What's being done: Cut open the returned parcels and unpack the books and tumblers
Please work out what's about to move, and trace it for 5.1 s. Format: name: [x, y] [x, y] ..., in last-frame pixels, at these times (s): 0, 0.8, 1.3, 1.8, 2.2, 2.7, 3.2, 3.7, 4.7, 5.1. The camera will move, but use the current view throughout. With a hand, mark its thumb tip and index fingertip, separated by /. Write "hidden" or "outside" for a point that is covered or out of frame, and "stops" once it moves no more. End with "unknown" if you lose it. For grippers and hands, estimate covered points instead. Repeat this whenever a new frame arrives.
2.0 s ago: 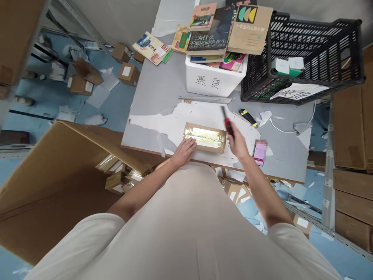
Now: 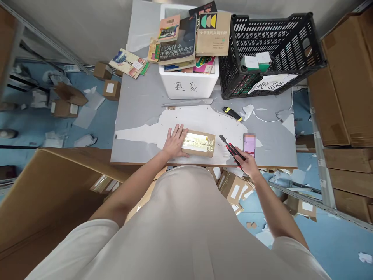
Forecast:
small brown cardboard parcel: [197, 143] [194, 130] [195, 132] [197, 125] [196, 134] [195, 135] [192, 134] [186, 125] stops
red and black utility knife: [231, 150] [221, 135] [220, 150] [228, 140] [214, 132] [219, 149] [211, 151] [208, 118] [210, 133] [212, 143]
left hand: [188, 156]/[187, 130] [188, 143]/[185, 121] [187, 144]/[184, 122] [195, 140]/[181, 121] [185, 147]/[183, 139] [186, 135]/[183, 127] [183, 121]/[183, 115] [169, 131]/[162, 123] [183, 138]/[179, 113] [183, 138]/[178, 112]
right hand: [235, 154]/[234, 147] [223, 141]/[222, 130] [222, 156]/[218, 145] [225, 141]/[223, 138] [205, 135]/[203, 133] [215, 149]/[214, 148] [212, 149]/[212, 146] [212, 122]/[214, 121] [214, 143]/[212, 132] [218, 154]/[219, 143]

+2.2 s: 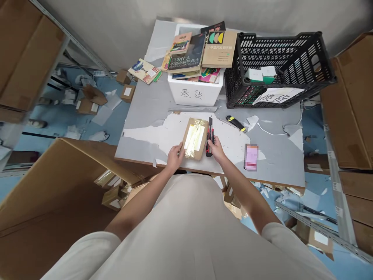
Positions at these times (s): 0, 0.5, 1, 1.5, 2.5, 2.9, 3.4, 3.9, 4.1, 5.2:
small brown cardboard parcel: [195, 138] [195, 140] [192, 139] [186, 129] [190, 130] [189, 129] [187, 130] [190, 142] [190, 142] [190, 137]
red and black utility knife: [210, 138] [213, 155] [210, 159] [214, 129] [215, 147] [215, 155] [209, 139] [214, 143] [212, 152] [211, 133]
left hand: [183, 150]/[182, 143] [185, 138]/[183, 131] [184, 126]/[186, 120] [170, 133]/[165, 125] [182, 141]/[181, 117] [182, 142]/[181, 116] [174, 138]/[169, 129] [174, 142]/[174, 139] [175, 158]/[173, 147] [179, 148]/[184, 144]
right hand: [204, 141]/[203, 139] [212, 155]/[212, 155] [210, 155]/[211, 153] [211, 128]/[214, 128] [212, 149]/[211, 139] [215, 161]/[218, 150] [202, 141]/[208, 141] [207, 145]/[211, 144] [203, 159]/[210, 153] [205, 139]/[209, 133]

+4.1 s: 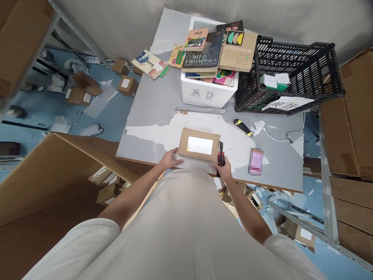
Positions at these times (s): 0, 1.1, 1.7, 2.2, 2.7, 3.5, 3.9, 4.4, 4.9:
small brown cardboard parcel: [199, 145] [200, 140] [199, 142] [203, 141] stops
red and black utility knife: [221, 156] [223, 138] [202, 140] [234, 149] [236, 156] [232, 154] [233, 154] [232, 158] [238, 168]
left hand: [184, 161]/[180, 149] [189, 151]/[194, 148] [186, 152]/[193, 149] [188, 150]/[195, 148] [198, 154]/[199, 136] [199, 155]/[198, 130] stops
right hand: [212, 164]/[218, 157] [218, 144]/[220, 138] [209, 146]/[195, 140] [247, 155]/[229, 147] [236, 159]/[237, 149] [232, 156]/[234, 147] [233, 158]/[233, 148] [230, 162]/[230, 150] [234, 170]/[237, 161]

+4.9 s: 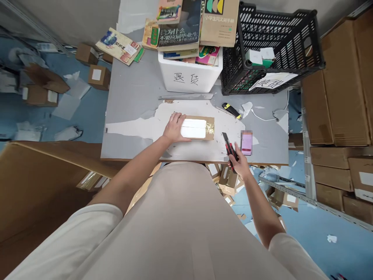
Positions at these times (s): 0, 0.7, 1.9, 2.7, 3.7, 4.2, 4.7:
small brown cardboard parcel: [195, 128] [190, 129] [184, 126] stops
red and black utility knife: [230, 151] [205, 138] [212, 125] [216, 135] [221, 144] [225, 145] [216, 139]
left hand: [191, 140]/[186, 116] [181, 145]/[178, 135] [171, 136]/[159, 124] [185, 140]/[178, 116] stops
right hand: [227, 153]/[229, 144] [201, 137]/[203, 133] [211, 123]/[212, 123] [214, 138]/[215, 126] [216, 144]/[211, 133] [223, 148]/[226, 136] [214, 138]/[215, 128]

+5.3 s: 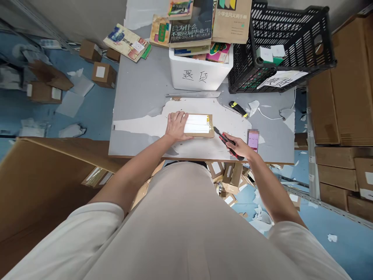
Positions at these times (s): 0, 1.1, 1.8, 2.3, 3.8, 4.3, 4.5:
small brown cardboard parcel: [195, 125] [192, 125] [192, 122] [190, 118] [192, 125] stops
red and black utility knife: [228, 143] [222, 134] [224, 144] stops
left hand: [192, 137]/[187, 114] [191, 143]/[194, 133] [190, 145]/[192, 133] [176, 140]/[177, 108] [175, 128]/[174, 104] [177, 141]/[176, 111] [178, 143]/[176, 110]
right hand: [223, 141]/[220, 130] [217, 133]/[223, 122] [204, 109]/[207, 105] [203, 128]/[202, 114] [208, 133]/[209, 130] [213, 140]/[215, 129] [212, 137]/[214, 128]

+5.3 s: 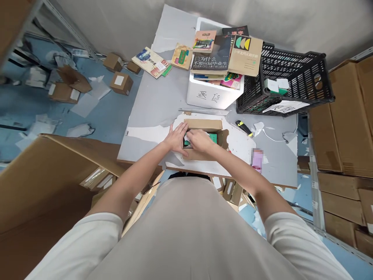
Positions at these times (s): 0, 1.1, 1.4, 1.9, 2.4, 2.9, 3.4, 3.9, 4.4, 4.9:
small brown cardboard parcel: [203, 141] [203, 141] [203, 142] [203, 127] [208, 120] stops
green and white tumbler box: [204, 138] [204, 138] [206, 139] [257, 136] [209, 159] [208, 160] [209, 159] [212, 162] [216, 164] [213, 162]
right hand: [194, 141]/[191, 138] [207, 148]/[206, 138] [209, 147]/[209, 139] [257, 158]/[281, 151] [208, 167]/[211, 161] [205, 170]/[209, 154] [209, 176]/[206, 172] [210, 168]/[210, 155] [212, 170]/[215, 160] [214, 163]/[212, 163]

